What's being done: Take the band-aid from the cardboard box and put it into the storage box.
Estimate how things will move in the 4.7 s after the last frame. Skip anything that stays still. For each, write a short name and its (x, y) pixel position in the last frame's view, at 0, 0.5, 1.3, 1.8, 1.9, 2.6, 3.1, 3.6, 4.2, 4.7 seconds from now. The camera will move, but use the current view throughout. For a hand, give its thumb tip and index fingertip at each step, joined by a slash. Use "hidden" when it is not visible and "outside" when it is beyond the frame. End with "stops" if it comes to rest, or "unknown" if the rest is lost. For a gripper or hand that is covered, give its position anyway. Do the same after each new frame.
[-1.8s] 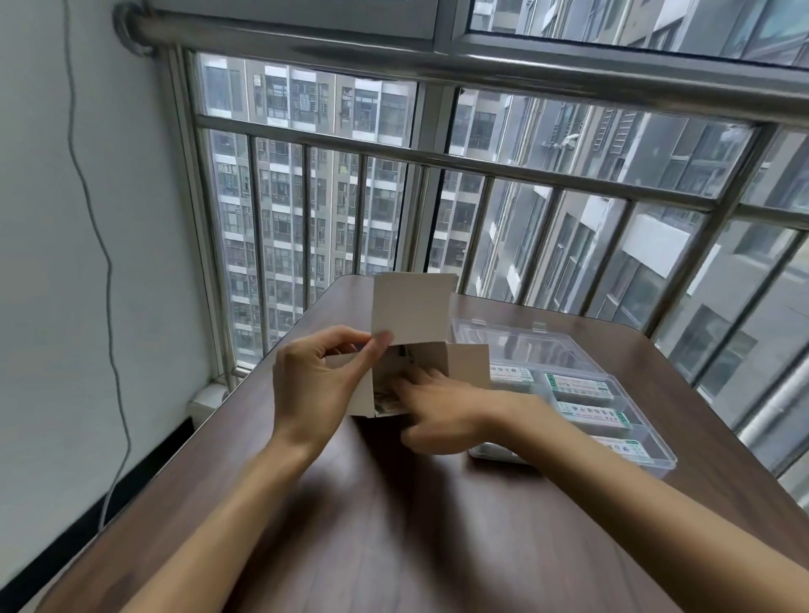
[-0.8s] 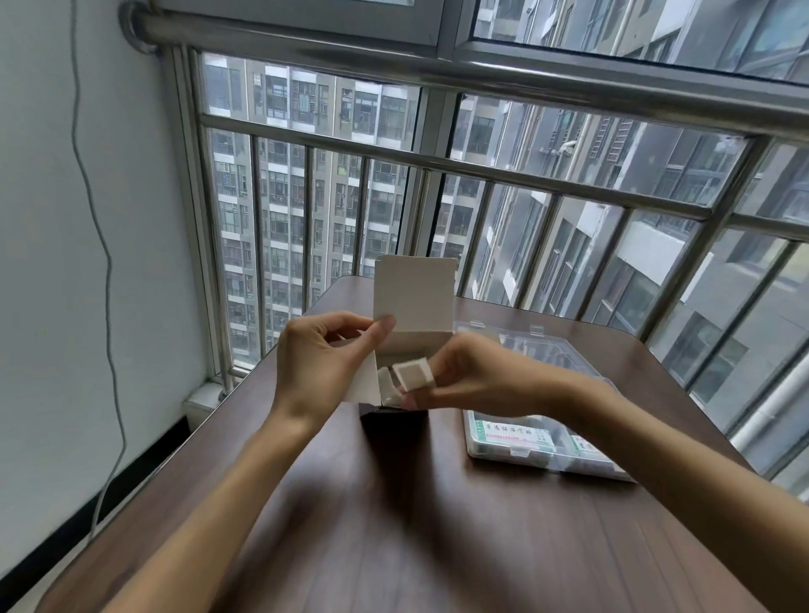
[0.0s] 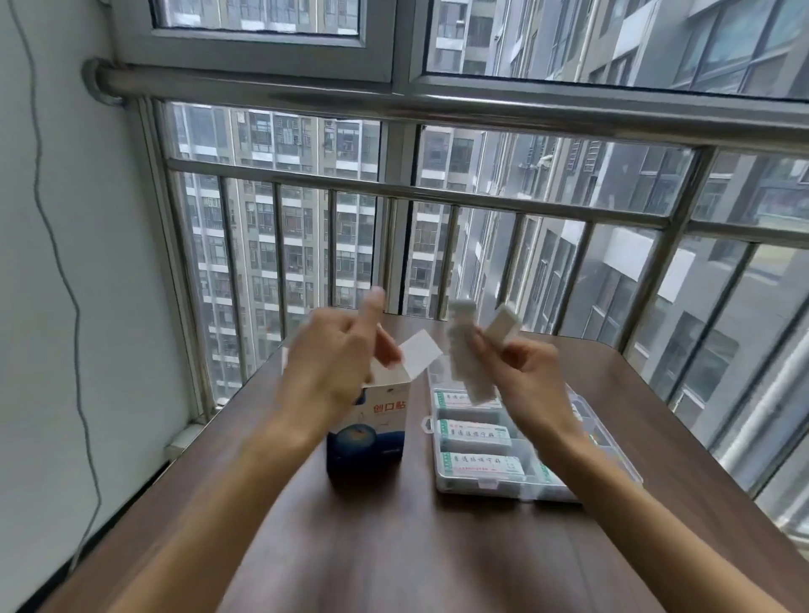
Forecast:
small bunch of white and green band-aids: (478, 348) (516, 436) (519, 434) (530, 417) (540, 405) (578, 459) (576, 473) (577, 473) (569, 472) (569, 472)
left hand: (380, 282)/(399, 356) (507, 408)/(514, 408) (497, 423)/(516, 420) (510, 404)/(521, 398) (525, 391)/(536, 387) (564, 453)/(563, 454) (561, 454)/(566, 455) (549, 456)/(557, 453) (322, 364)/(291, 322) (337, 374)/(352, 357)
right hand: (469, 328)/(454, 342) (523, 431)/(496, 413) (549, 428)/(501, 395) (550, 393)/(529, 394) (556, 390)/(534, 384) (589, 457)/(568, 441) (589, 454)/(567, 451) (603, 467)/(618, 459) (404, 416)/(400, 358) (403, 437)/(409, 443)

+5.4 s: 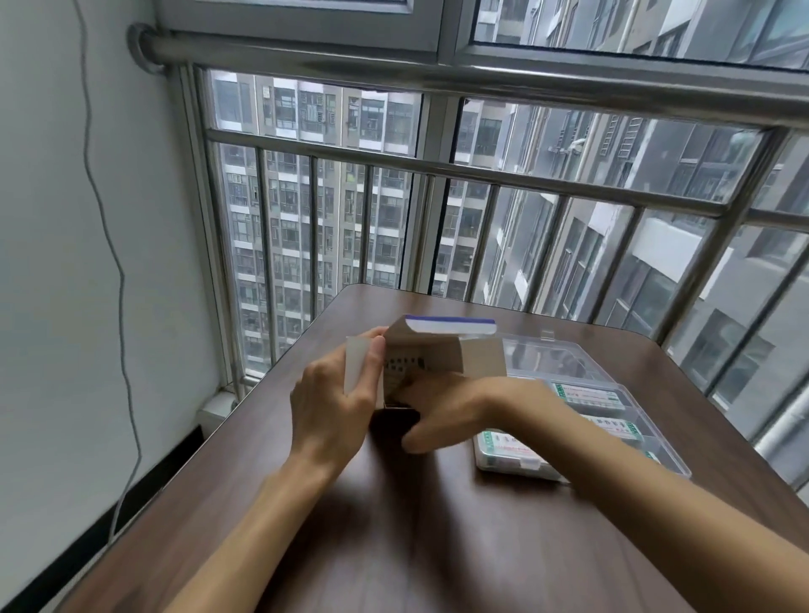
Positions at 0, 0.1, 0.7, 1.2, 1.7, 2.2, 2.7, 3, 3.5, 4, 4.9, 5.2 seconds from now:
blue and white cardboard band-aid box: (415, 373) (414, 370) (406, 372) (403, 385) (405, 376) stops
small bunch of white and green band-aids: hidden hidden (386, 399) (414, 323) (473, 317) (568, 381) (609, 388) (609, 413) (606, 403) (643, 402) (643, 463) (643, 465)
left hand: (377, 336)/(387, 321) (375, 336)/(383, 320) (365, 329)/(364, 382) (356, 326)/(372, 318) (367, 296)/(384, 329) (536, 369)/(548, 375) (567, 384)/(575, 371) (558, 386)/(575, 397) (548, 384)/(563, 386) (609, 384)/(614, 387) (609, 442)/(615, 437) (605, 443)/(611, 443)
right hand: (409, 440)/(414, 429) (413, 439)/(408, 421) (407, 409)/(385, 406) (433, 328)/(411, 304) (481, 327)/(479, 302) (567, 395)/(551, 380) (609, 377)/(609, 353) (584, 398)/(591, 361) (618, 378)/(595, 370) (650, 398)/(639, 385) (637, 447)/(629, 444) (642, 449)/(637, 448)

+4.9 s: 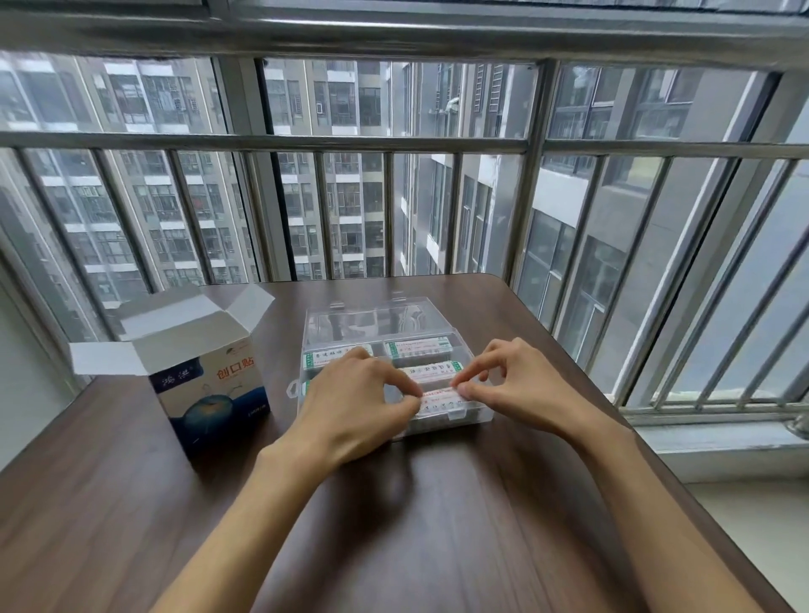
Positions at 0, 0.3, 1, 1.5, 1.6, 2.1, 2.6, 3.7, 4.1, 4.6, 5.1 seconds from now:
blue and white cardboard band-aid box: (206, 380) (206, 380) (206, 380) (206, 380) (198, 385) (195, 367) (200, 370) (187, 383) stops
small bunch of white and green band-aids: hidden hidden hidden hidden hidden hidden hidden (217, 367) (288, 359) (385, 340) (380, 420)
left hand: (419, 389)/(429, 382) (420, 391)/(429, 388) (380, 329)/(381, 332) (126, 352)/(74, 362) (131, 355)/(133, 368) (134, 341)/(133, 337) (114, 348)/(151, 331) (111, 340)/(125, 362) (219, 301)/(226, 317) (337, 382)/(352, 363) (353, 415)/(366, 400)
right hand: (453, 385)/(445, 385) (457, 385)/(450, 387) (457, 323)/(452, 345) (245, 373)/(218, 315) (228, 365)/(224, 329) (237, 405)/(225, 399) (225, 440)/(225, 422) (214, 360)/(183, 360) (281, 360)/(265, 348) (403, 339)/(394, 330) (366, 426)/(373, 397)

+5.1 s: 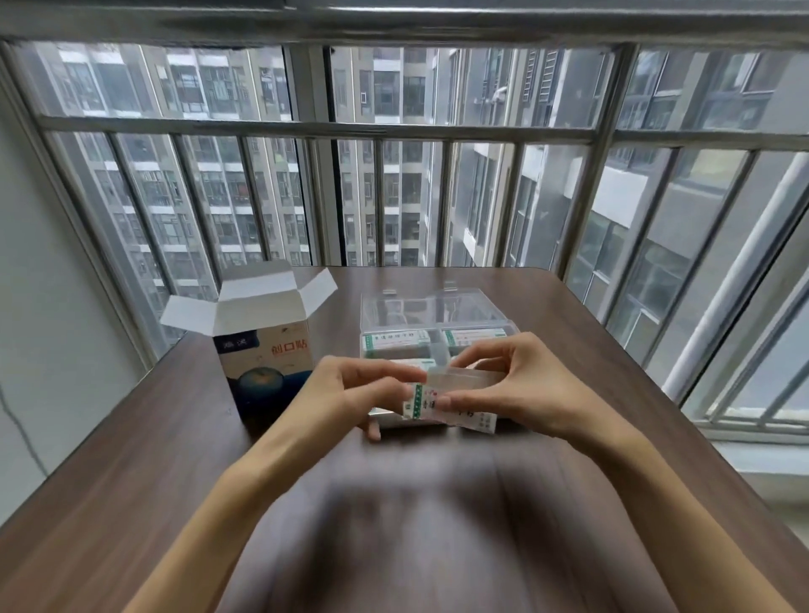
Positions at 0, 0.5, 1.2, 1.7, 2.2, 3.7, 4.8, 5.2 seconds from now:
blue and white cardboard band-aid box: (265, 354) (265, 354) (265, 354) (265, 354) (265, 354) (268, 351) (290, 342) (273, 338)
small bunch of white and green band-aids: (450, 401) (415, 384) (484, 319) (478, 363) (487, 364) (498, 361) stops
left hand: (423, 394)/(437, 381) (390, 384)/(418, 365) (459, 322)/(473, 306) (466, 342)/(474, 342) (464, 351)/(476, 354) (222, 316)/(226, 305) (240, 311)/(232, 313) (223, 305)/(215, 307)
right hand: (434, 406)/(439, 380) (429, 384)/(398, 373) (504, 316)/(487, 303) (492, 349)/(482, 349) (503, 357)/(522, 353) (295, 342)/(287, 330) (273, 369)/(267, 334) (256, 353)/(269, 351)

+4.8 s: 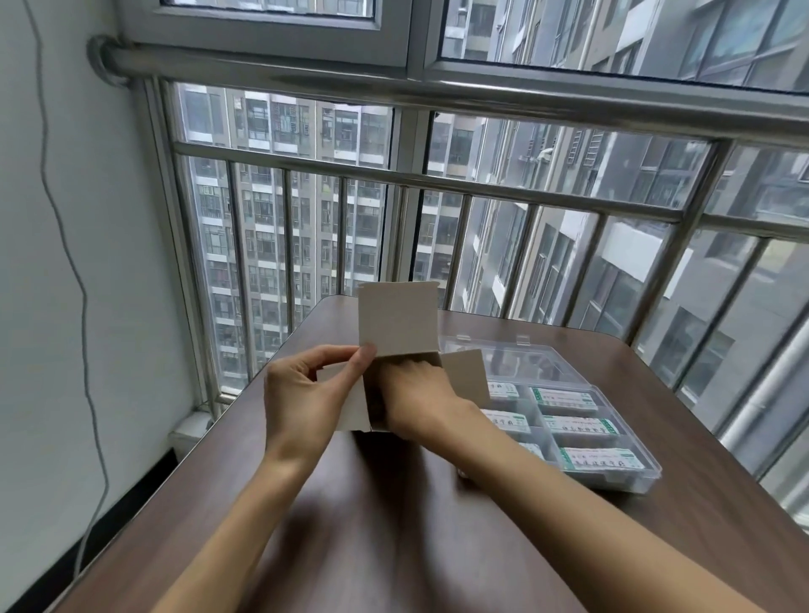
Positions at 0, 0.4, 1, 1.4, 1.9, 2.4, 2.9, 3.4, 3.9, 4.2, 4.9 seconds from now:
blue and white cardboard band-aid box: (402, 379) (385, 373) stops
small bunch of white and green band-aids: hidden (373, 399) (448, 329) (506, 367) (521, 399) (533, 425) (516, 412) (522, 403) (526, 409) (530, 417) (548, 408)
left hand: (372, 345)/(368, 347) (358, 337)/(352, 339) (354, 303)/(340, 313) (500, 338)/(513, 381) (508, 397)/(521, 388) (533, 431)/(537, 402) (522, 409)/(527, 401) (507, 397)/(525, 394) (497, 401)/(525, 374) (509, 365)/(530, 390) (526, 403)/(528, 405)
right hand: (377, 401)/(371, 366) (372, 385)/(379, 385) (446, 321)/(432, 322) (510, 381)/(514, 370) (537, 419)/(510, 394) (538, 407)/(538, 409) (543, 411)/(532, 395) (551, 392)/(540, 381) (535, 420)/(535, 386) (529, 426)/(516, 398) (558, 417)/(561, 374)

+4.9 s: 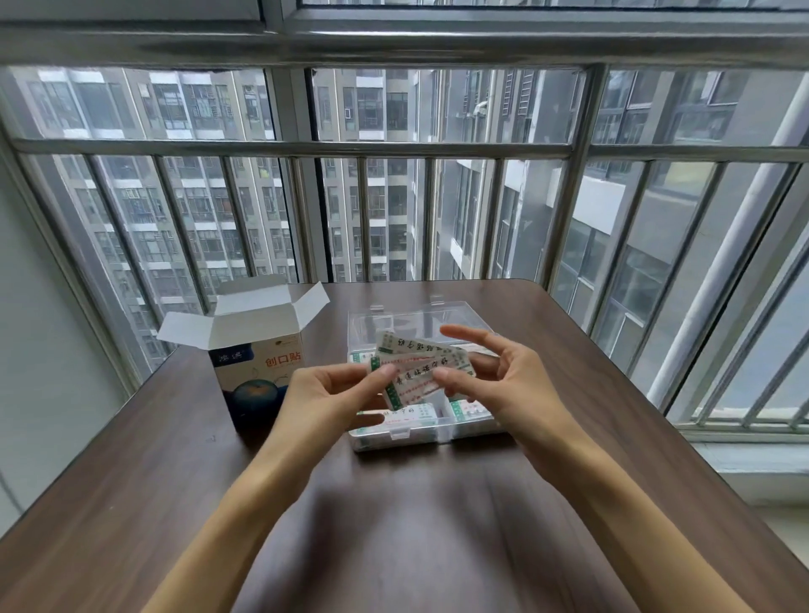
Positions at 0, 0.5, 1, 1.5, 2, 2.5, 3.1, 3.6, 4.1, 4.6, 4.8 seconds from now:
small bunch of white and green band-aids: (421, 367) (404, 374) (483, 382) (489, 402) (499, 403) (495, 402) (495, 401) (492, 401) stops
left hand: (396, 365)/(404, 367) (402, 341)/(400, 352) (474, 383)/(473, 369) (475, 397)/(472, 401) (459, 400)/(475, 396) (481, 401)/(467, 397) (469, 400)/(474, 399) (467, 404)/(475, 399) (254, 294)/(251, 271) (220, 347)/(218, 334) (221, 346)/(231, 343)
right hand: (429, 374)/(433, 329) (416, 377)/(409, 354) (498, 376)/(494, 374) (501, 393)/(490, 389) (517, 387)/(533, 386) (516, 384)/(528, 373) (513, 391)/(537, 400) (508, 394)/(533, 392) (379, 317)/(376, 298) (301, 386)/(301, 388) (299, 400)/(288, 386)

